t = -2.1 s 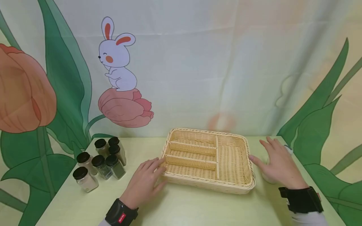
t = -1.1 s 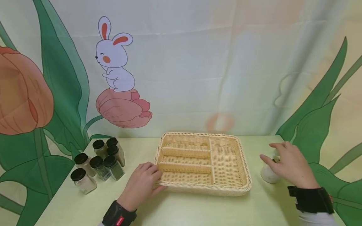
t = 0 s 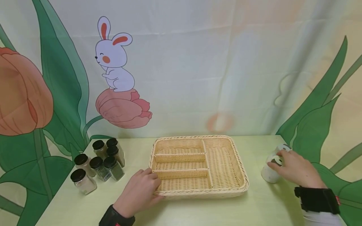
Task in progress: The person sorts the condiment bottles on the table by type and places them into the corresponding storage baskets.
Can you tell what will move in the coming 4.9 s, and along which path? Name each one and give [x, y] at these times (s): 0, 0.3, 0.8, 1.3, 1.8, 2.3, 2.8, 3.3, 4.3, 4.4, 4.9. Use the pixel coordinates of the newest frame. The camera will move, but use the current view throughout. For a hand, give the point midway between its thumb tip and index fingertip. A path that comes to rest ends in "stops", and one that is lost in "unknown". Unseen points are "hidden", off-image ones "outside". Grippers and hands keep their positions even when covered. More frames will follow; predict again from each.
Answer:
shaker bottle with pale green cap: [272, 169] [272, 169] [272, 169] [272, 169] [271, 167] [271, 164] [271, 160] [256, 157] [211, 167] [210, 168] [210, 170]
left hand: [160, 192] [161, 192] [164, 190] [168, 187] [170, 187] [172, 186] [176, 182] [187, 173] [208, 167] stops
right hand: [267, 157] [268, 158] [269, 158] [268, 159] [268, 157] [267, 153] [269, 148] [251, 146] [209, 158] [208, 159] [206, 161]

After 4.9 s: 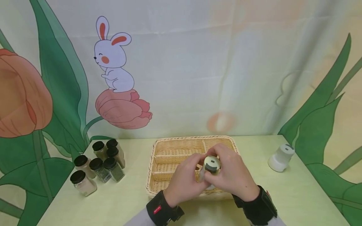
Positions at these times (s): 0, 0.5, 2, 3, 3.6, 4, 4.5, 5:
shaker bottle with pale green cap: [210, 171] [212, 171] [225, 150] [223, 147] [222, 147] [221, 147] stops
left hand: [210, 166] [211, 164] [226, 146] [223, 143] [222, 142] [222, 141] stops
right hand: [207, 162] [207, 161] [267, 138] [276, 142] stops

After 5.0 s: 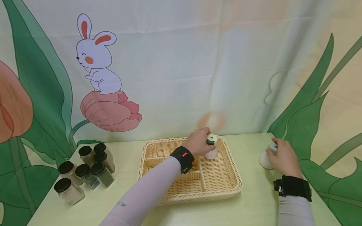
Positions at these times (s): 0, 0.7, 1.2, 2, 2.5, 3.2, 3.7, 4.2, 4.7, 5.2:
shaker bottle with gray-blue cap: [268, 156] [268, 156] [268, 156] [268, 156] [268, 156] [268, 156] [268, 153] [264, 149] [256, 149] [248, 151]
left hand: [211, 140] [211, 141] [210, 141] [209, 142] [209, 142] [208, 141] [208, 141] [205, 140] [195, 142] [189, 150]
right hand: [267, 142] [267, 144] [266, 144] [266, 144] [266, 145] [266, 145] [266, 141] [261, 138] [252, 137] [243, 139]

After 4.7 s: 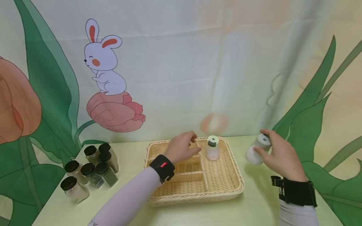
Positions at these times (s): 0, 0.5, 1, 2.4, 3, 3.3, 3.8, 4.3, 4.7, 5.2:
shaker bottle with gray-blue cap: [258, 149] [250, 152] [243, 154] [224, 164] [223, 169] stops
left hand: [198, 142] [192, 150] [179, 154] [131, 159] [116, 160] [113, 160] [110, 161] stops
right hand: [254, 138] [246, 140] [237, 143] [219, 157] [218, 162] stops

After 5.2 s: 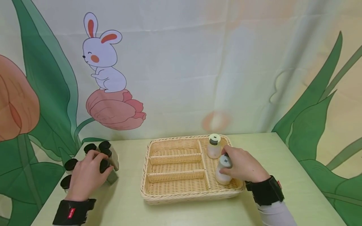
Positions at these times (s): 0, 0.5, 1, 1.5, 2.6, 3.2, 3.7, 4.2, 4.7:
black-lidded jar of green spice: [109, 172] [108, 172] [109, 172] [109, 172] [110, 171] [113, 168] [121, 167] [136, 170] [150, 177]
left hand: [112, 161] [109, 164] [109, 166] [109, 166] [111, 166] [115, 163] [124, 162] [138, 165] [152, 171]
right hand: [219, 162] [217, 163] [215, 163] [215, 163] [215, 163] [214, 160] [212, 157] [207, 156] [194, 164]

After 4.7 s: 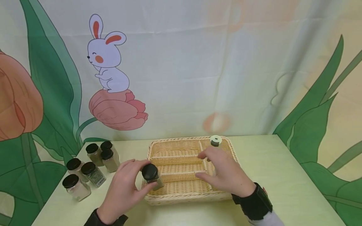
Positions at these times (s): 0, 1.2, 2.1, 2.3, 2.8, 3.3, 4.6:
black-lidded jar of green spice: [152, 177] [167, 189] [168, 189] [168, 188] [172, 185] [178, 179] [190, 152]
left hand: [154, 171] [170, 185] [170, 186] [169, 184] [162, 179] [151, 172] [116, 162]
right hand: [196, 165] [166, 186] [165, 186] [166, 186] [169, 183] [174, 177] [187, 152]

